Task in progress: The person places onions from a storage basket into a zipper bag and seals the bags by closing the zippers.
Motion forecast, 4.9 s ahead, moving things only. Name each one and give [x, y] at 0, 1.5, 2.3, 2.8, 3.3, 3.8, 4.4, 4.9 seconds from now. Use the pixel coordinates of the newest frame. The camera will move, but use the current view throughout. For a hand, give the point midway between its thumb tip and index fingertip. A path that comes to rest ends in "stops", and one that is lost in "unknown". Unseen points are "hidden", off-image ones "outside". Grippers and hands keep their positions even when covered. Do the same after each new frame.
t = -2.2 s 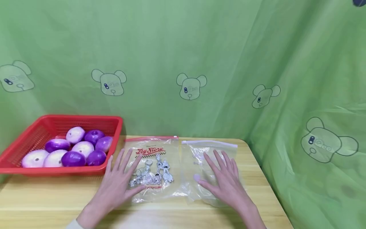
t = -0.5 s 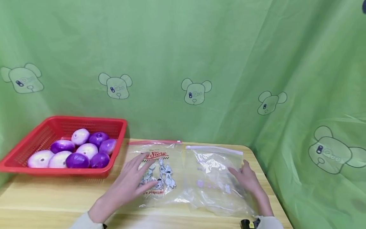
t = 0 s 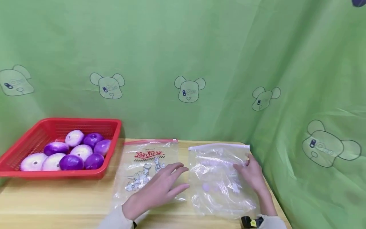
clear zipper bag with white zipper: [221, 177] [217, 159] [184, 170] [184, 171] [178, 167] [179, 166] [170, 170] [171, 175]
left hand: [197, 175] [192, 156] [180, 170] [183, 178] [172, 169] [169, 166] [178, 171] [174, 172]
right hand: [248, 158] [238, 160] [187, 194] [179, 168] [195, 164] [197, 166] [181, 171] [175, 167]

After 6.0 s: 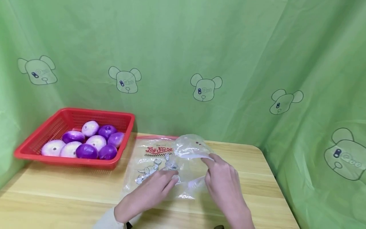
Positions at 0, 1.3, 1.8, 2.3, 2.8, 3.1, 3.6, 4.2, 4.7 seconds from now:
clear zipper bag with white zipper: [193, 164] [194, 165] [188, 149] [185, 149] [185, 149] [184, 147] [182, 146] [181, 146] [178, 148]
dark purple onion: [108, 153] [108, 153] [108, 153] [108, 153] [112, 150] [112, 148] [112, 137] [130, 133] [160, 152]
left hand: [188, 176] [178, 172] [157, 155] [127, 140] [125, 150] [124, 147] [123, 135] [138, 130] [170, 149]
right hand: [217, 161] [207, 157] [202, 145] [198, 144] [199, 144] [198, 143] [195, 143] [194, 143] [189, 148]

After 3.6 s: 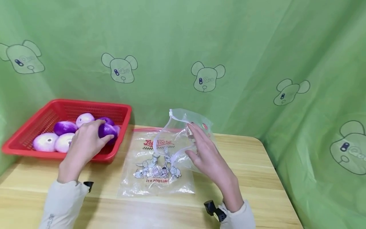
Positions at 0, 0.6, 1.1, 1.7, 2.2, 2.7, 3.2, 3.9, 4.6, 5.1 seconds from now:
clear zipper bag with white zipper: [182, 141] [181, 141] [178, 143] [179, 143] [178, 148] [180, 146] [182, 142] [186, 143] stops
dark purple onion: [107, 132] [127, 128] [159, 148] [182, 153] [178, 159] [182, 158] [187, 151] [190, 154] [192, 155] [193, 157]
left hand: [119, 129] [135, 124] [169, 144] [168, 145] [171, 145] [169, 142] [168, 140] [176, 147] [127, 125] [97, 138]
right hand: [196, 137] [195, 138] [190, 144] [195, 140] [198, 142] [203, 140] [207, 136] [206, 139] [205, 139] [202, 139]

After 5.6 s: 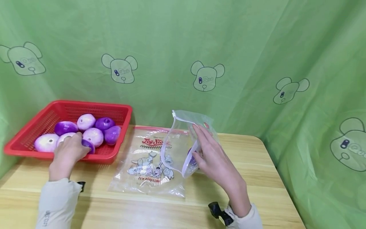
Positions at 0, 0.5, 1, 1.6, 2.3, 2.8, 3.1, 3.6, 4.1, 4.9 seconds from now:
clear zipper bag with white zipper: [186, 143] [186, 144] [185, 143] [183, 143] [179, 145] [177, 147] [175, 147] [175, 146] [185, 144] [188, 142]
dark purple onion: [193, 157] [193, 158] [192, 157] [189, 157] [184, 157] [182, 157] hidden hidden hidden hidden
purple and white onion: [85, 146] [88, 145] [91, 134] [119, 124] [152, 138] [165, 148] [170, 154] [175, 155] [184, 153] [192, 154]
left hand: [96, 142] [99, 143] [103, 129] [129, 123] [161, 140] [175, 151] [177, 157] [176, 164] [175, 162] [153, 139]
right hand: [202, 138] [202, 139] [201, 138] [199, 139] [193, 141] [189, 144] [188, 144] [190, 142] [201, 137] [206, 136]

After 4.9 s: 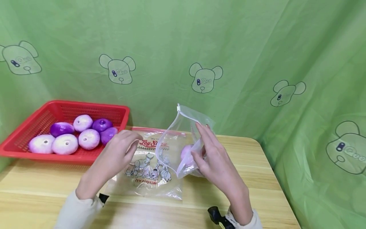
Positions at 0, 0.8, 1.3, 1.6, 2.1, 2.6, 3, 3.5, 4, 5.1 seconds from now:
light purple onion: [109, 135] [109, 135] [110, 136] [109, 137] [107, 141] [107, 140] [105, 137] [105, 131] [110, 128] [140, 133]
left hand: [151, 140] [123, 128] [121, 135] [121, 137] [119, 139] [119, 138] [117, 134] [118, 128] [122, 125] [152, 134]

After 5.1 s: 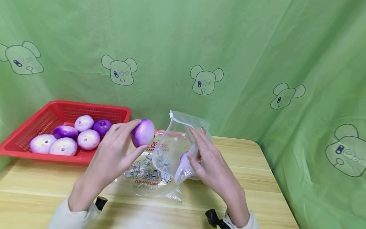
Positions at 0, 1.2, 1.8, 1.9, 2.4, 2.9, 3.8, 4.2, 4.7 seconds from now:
clear zipper bag with white zipper: [182, 148] [176, 153] [177, 153] [178, 151] [186, 144] [183, 152] [194, 154] stops
dark purple onion: hidden hidden hidden hidden hidden [193, 186] [211, 181] stops
purple and white onion: [188, 163] [183, 166] [182, 168] [182, 168] [191, 165] [185, 172] [198, 167] [198, 166] [197, 163]
light purple onion: [143, 133] [165, 154] [170, 153] [171, 153] [176, 155] [174, 156] [197, 149] [209, 157] [208, 160]
left hand: [153, 135] [174, 157] [174, 162] [175, 161] [171, 154] [171, 153] [178, 166] [176, 162] [166, 145]
right hand: [199, 142] [187, 147] [189, 146] [192, 144] [208, 134] [202, 144] [214, 146] stops

